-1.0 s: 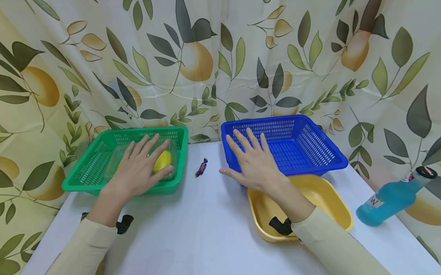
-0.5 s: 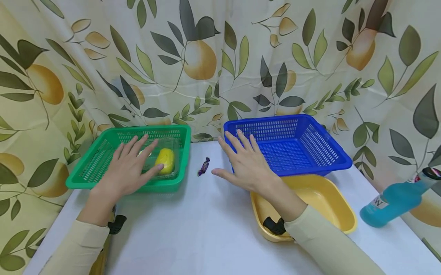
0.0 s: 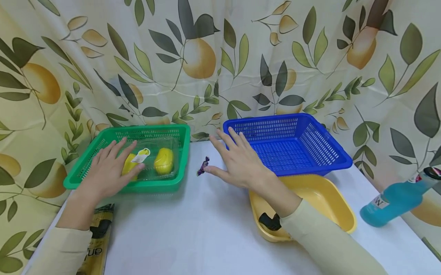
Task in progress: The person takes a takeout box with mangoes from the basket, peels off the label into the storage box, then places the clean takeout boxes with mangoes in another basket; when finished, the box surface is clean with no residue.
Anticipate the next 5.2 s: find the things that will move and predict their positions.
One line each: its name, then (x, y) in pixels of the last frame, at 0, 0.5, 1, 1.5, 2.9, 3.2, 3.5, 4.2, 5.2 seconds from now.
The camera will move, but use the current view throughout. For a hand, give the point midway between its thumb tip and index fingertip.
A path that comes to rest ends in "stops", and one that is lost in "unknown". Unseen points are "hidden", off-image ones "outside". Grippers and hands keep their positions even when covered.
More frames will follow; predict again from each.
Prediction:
clear plastic takeout box with two mangoes: (143, 159) (143, 159) (143, 159) (143, 159) (143, 159) (143, 158) (143, 159) (137, 156) (125, 151)
white and yellow sticker label: (141, 156) (141, 156) (141, 156) (141, 156) (141, 155) (141, 155) (141, 156) (137, 152) (123, 145)
left hand: (149, 153) (139, 153) (132, 156) (130, 156) (129, 155) (128, 155) (128, 155) (116, 141) (96, 135)
right hand: (215, 151) (203, 150) (194, 154) (189, 154) (187, 161) (188, 161) unknown

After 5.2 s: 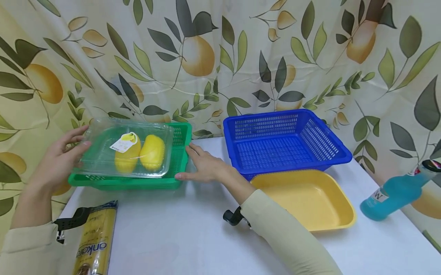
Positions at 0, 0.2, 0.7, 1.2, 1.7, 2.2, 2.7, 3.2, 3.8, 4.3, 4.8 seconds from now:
clear plastic takeout box with two mangoes: (127, 149) (126, 147) (132, 147) (149, 159) (167, 169) (186, 181) (202, 193) (206, 211) (215, 221) (210, 225) (209, 224)
white and yellow sticker label: (124, 143) (124, 142) (128, 142) (145, 152) (162, 162) (180, 174) (199, 187) (204, 206) (210, 215) (208, 220) (207, 220)
left hand: (98, 134) (95, 132) (100, 134) (119, 143) (136, 151) (152, 165) (167, 183) (166, 208) (178, 218) stops
right hand: (190, 160) (192, 160) (207, 158) (219, 160) (226, 175) (244, 177) (255, 182) (262, 195) (261, 204) (257, 217) (255, 216)

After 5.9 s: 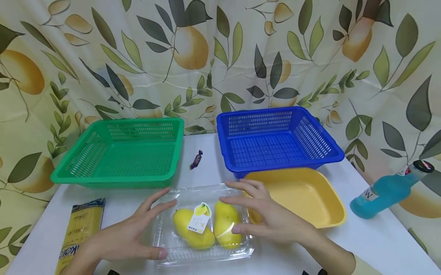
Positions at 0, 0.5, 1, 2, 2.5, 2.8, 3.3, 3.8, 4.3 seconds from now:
white and yellow sticker label: (200, 218) (200, 218) (200, 218) (194, 222) (194, 220) (194, 216) (196, 210) (209, 201) (227, 191)
right hand: (235, 215) (215, 223) (207, 227) (206, 229) (207, 224) (208, 220) (213, 207) (230, 201) (248, 195)

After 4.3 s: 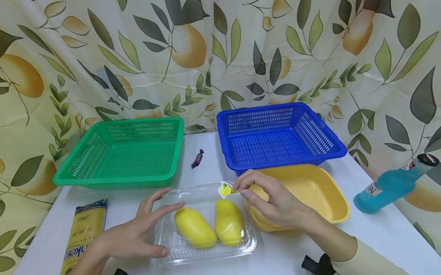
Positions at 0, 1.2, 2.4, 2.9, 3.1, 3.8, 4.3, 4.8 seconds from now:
white and yellow sticker label: (227, 190) (289, 194) (295, 208) (302, 210) stops
right hand: (249, 194) (308, 194) (314, 193) (309, 192) (305, 193) (282, 192) (269, 193) (255, 197)

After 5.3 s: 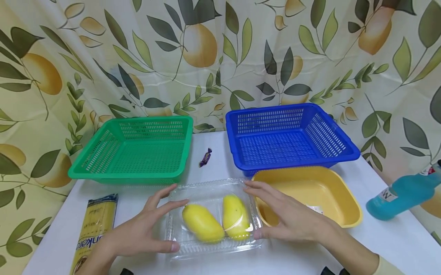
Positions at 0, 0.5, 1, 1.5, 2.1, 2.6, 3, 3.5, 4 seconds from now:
clear plastic takeout box with two mangoes: (214, 218) (212, 217) (212, 216) (211, 216) (210, 216) (224, 205) (243, 183) (265, 159) (281, 140)
left hand: (192, 221) (188, 225) (190, 224) (188, 224) (184, 225) (193, 217) (214, 197) (234, 171) (253, 152)
right hand: (254, 210) (254, 215) (253, 217) (254, 216) (254, 214) (271, 205) (294, 188) (314, 162) (330, 143)

